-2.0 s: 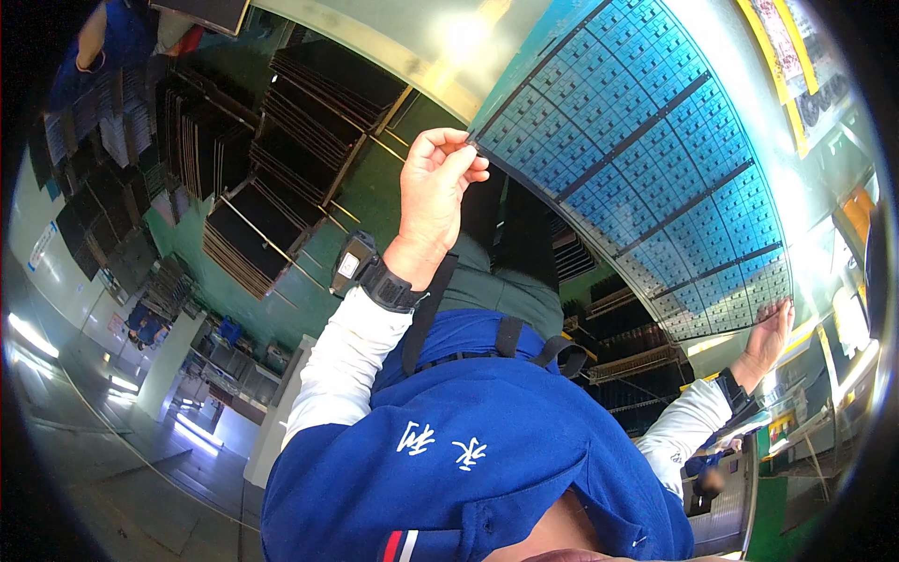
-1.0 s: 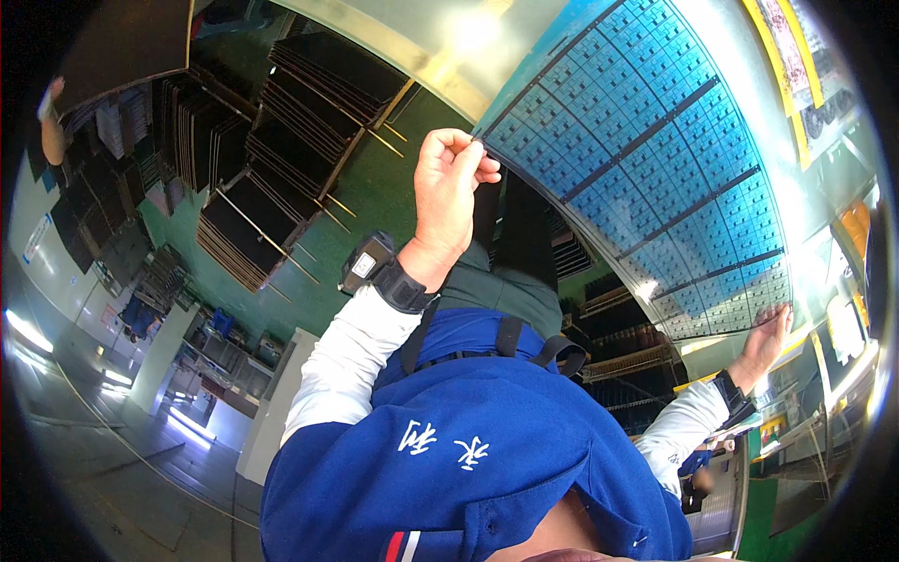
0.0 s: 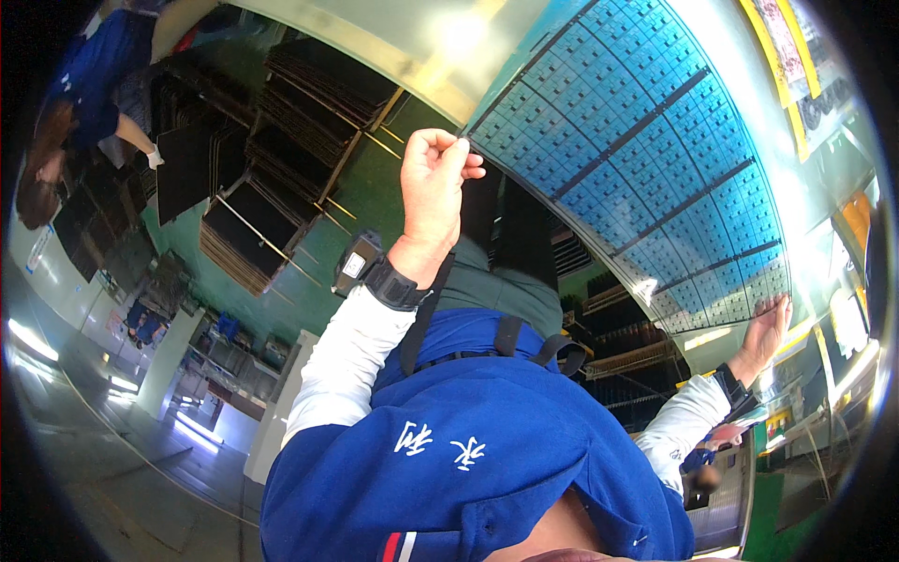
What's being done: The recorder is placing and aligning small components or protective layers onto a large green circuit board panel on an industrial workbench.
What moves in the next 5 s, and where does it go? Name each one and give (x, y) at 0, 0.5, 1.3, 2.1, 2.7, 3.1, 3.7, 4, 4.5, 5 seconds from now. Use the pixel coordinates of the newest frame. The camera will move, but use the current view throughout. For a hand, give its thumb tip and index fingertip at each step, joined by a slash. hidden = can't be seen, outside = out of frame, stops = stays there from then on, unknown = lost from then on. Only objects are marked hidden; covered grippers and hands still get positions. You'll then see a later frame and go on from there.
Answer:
transparent film with black circuit pattern: (649, 178) (676, 182) (668, 154) (651, 180) (613, 195) (713, 149) (717, 148) (716, 148) (712, 140) (716, 149)
left hand: (464, 141)/(456, 138) (427, 117)/(421, 114) (411, 120)/(405, 111) (408, 122)/(402, 114) (407, 124)/(399, 114) (404, 124)/(397, 114) (400, 124)/(392, 114) (402, 125)/(394, 115) (403, 121)/(393, 111) (434, 134)/(425, 125)
right hand: (784, 305)/(786, 298) (773, 279)/(775, 275) (779, 234)/(783, 231) (778, 234)/(793, 229) (772, 211)/(775, 213) (765, 208)/(769, 209) (779, 222)/(782, 222) stops

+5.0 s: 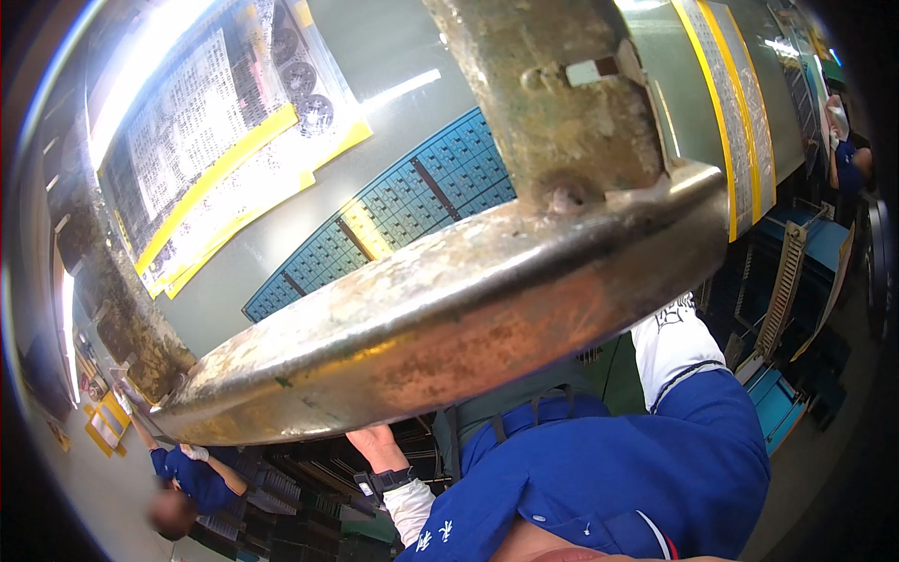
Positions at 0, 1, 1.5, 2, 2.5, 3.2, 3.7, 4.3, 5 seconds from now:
transparent film with black circuit pattern: (396, 215) (396, 217) (397, 219) (418, 309) (395, 271) (406, 256) (407, 273) stops
blue-green circuit board panel: (396, 215) (396, 215) (396, 215) (396, 215) (396, 215) (396, 215) (445, 368) (436, 370) (389, 375)
left hand: (349, 405)/(344, 405) (347, 402)/(343, 403) (350, 403)/(344, 402) (351, 401)/(345, 400) (347, 400)/(348, 398) (343, 391)/(347, 389) (330, 382)/(335, 381) (333, 379)/(336, 377) (345, 368)/(348, 367)
right hand: (494, 103)/(496, 95) (500, 99)/(500, 92) (499, 99)/(504, 88) (502, 92)/(509, 83) (496, 98)/(502, 93) (547, 199)/(560, 192) (579, 274)/(591, 272) (581, 273)/(596, 273) (482, 287)/(475, 273)

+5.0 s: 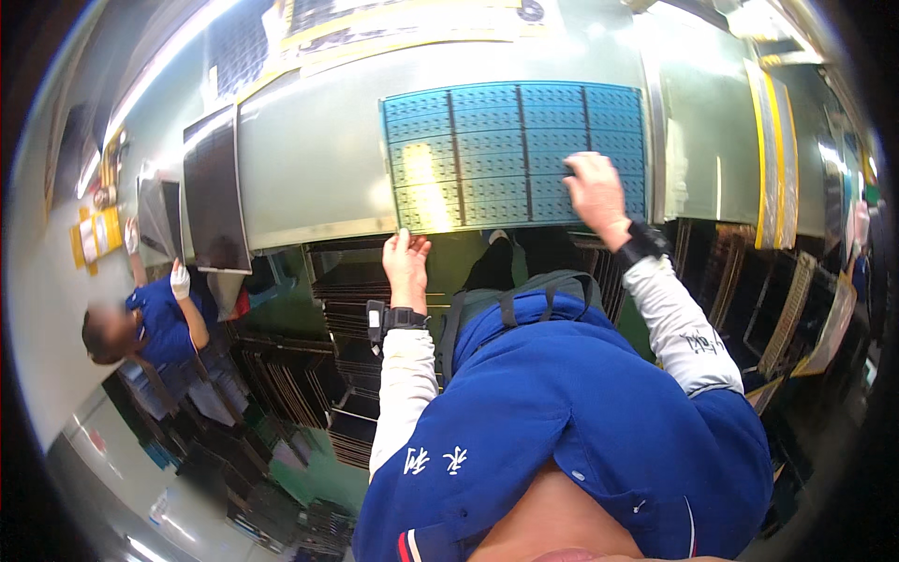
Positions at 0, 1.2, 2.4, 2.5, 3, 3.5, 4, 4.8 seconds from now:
blue-green circuit board panel: (517, 155) (495, 139) (512, 151) stops
right hand: (569, 180)/(570, 164) (397, 129)/(386, 105) (617, 115)/(635, 94) stops

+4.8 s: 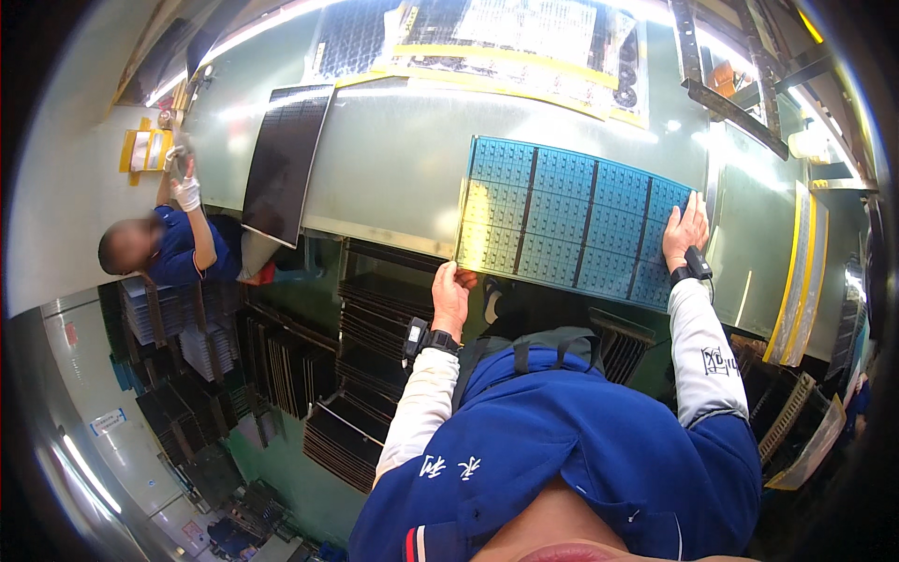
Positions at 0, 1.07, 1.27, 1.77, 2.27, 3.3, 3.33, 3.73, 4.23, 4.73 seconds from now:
transparent film with black circuit pattern: (579, 222) (578, 228) (580, 226) (576, 226) (579, 224) (578, 217) (577, 215) (510, 212) (324, 224) (299, 218)
blue-green circuit board panel: (579, 222) (578, 228) (580, 226) (576, 226) (579, 224) (578, 217) (577, 215) (510, 212) (324, 224) (299, 218)
left hand: (452, 263)/(457, 264) (432, 267)/(454, 269) (432, 266)/(455, 267) (433, 262)/(459, 262) (480, 265)/(488, 261) (546, 263)/(549, 261) (548, 263)/(550, 262) (466, 259)/(469, 253) (341, 282)/(342, 275) (320, 268)/(320, 261)
right hand: (677, 209)/(696, 192) (677, 210)/(696, 194) (678, 207)/(697, 192) (679, 205)/(698, 190) (679, 205)/(697, 191) (682, 205)/(700, 190) (684, 206)/(702, 192) (650, 180)/(663, 166) (565, 167)/(578, 141) (567, 170)/(579, 141)

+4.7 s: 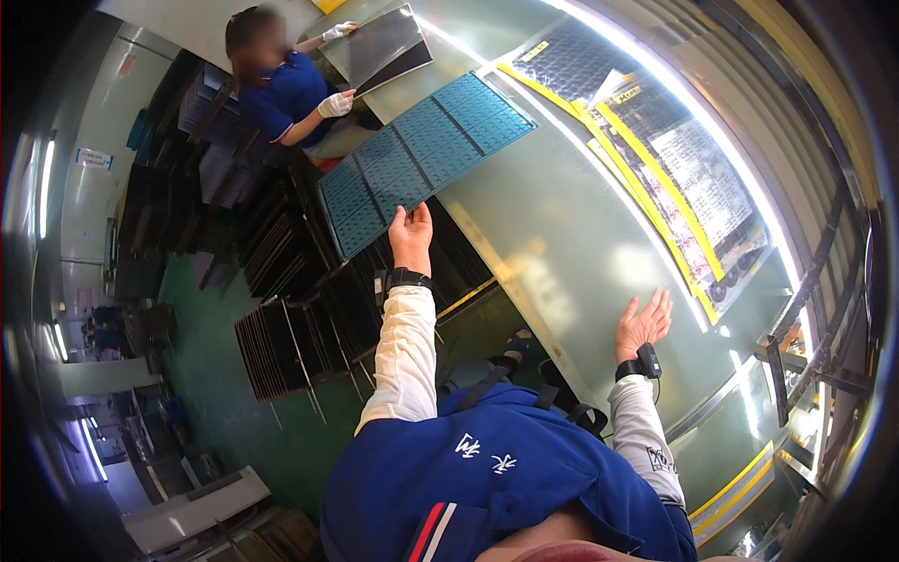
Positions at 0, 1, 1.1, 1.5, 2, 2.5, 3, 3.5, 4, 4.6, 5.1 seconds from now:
transparent film with black circuit pattern: (414, 155) (416, 153) (418, 153) (417, 158) (497, 209) (556, 253) (561, 273) (558, 270) (552, 287) (563, 306) (584, 329)
blue-green circuit board panel: (414, 155) (416, 153) (418, 153) (417, 158) (497, 209) (556, 253) (561, 273) (558, 270) (552, 287) (563, 306) (584, 329)
left hand: (395, 207)/(401, 202) (397, 199)/(403, 194) (398, 199)/(404, 193) (400, 205)/(406, 200) (431, 257)/(440, 251) (468, 278)/(476, 267) (486, 289)/(492, 279) (484, 287)/(491, 275) (468, 300)/(477, 285) (478, 306)/(488, 296) (494, 307)/(509, 299)
right hand: (637, 301)/(662, 289) (638, 303)/(663, 293) (638, 304)/(664, 293) (636, 304)/(662, 293) (633, 298)/(659, 288) (616, 354)/(609, 358) (603, 386)/(603, 390) (600, 391)/(598, 393) (676, 338)/(673, 335) (684, 377)/(681, 375) (688, 427)/(684, 416)

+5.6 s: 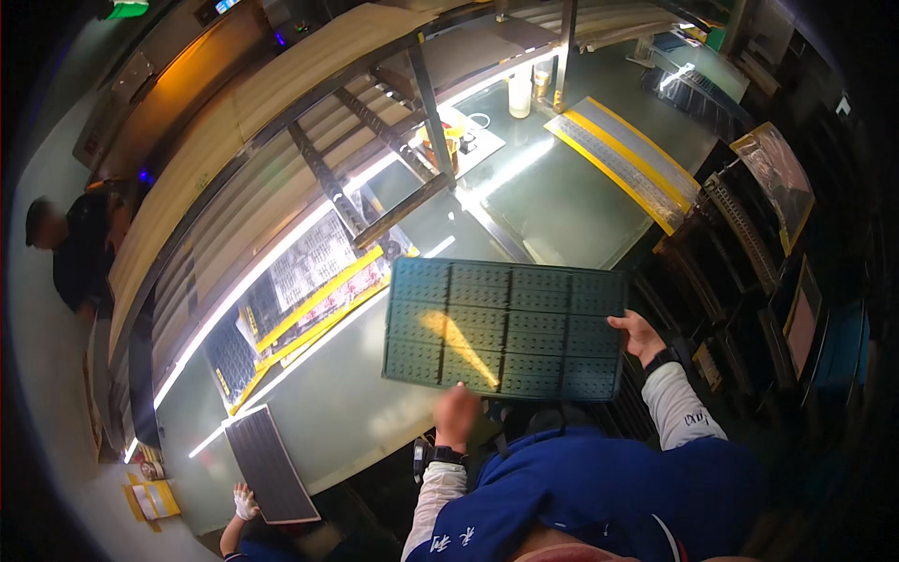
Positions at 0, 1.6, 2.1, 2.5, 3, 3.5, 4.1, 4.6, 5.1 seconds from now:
transparent film with black circuit pattern: (506, 330) outside outside outside stops
blue-green circuit board panel: (506, 330) outside outside outside stops
left hand: (457, 384)/(457, 374) (460, 330)/(470, 338) (468, 335)/(476, 344) (464, 337)/(473, 349) (467, 331)/(477, 346) (468, 336)/(476, 351) (465, 340)/(473, 349) (457, 327)/(463, 332) (441, 351)/(446, 354)
right hand: (610, 319)/(600, 309) (644, 35)/(642, 32) (631, 20)/(642, 16) outside (606, 109)/(586, 113) (526, 226)/(530, 202) (525, 229)/(530, 205) (543, 122)/(560, 93) (557, 208)/(568, 194)

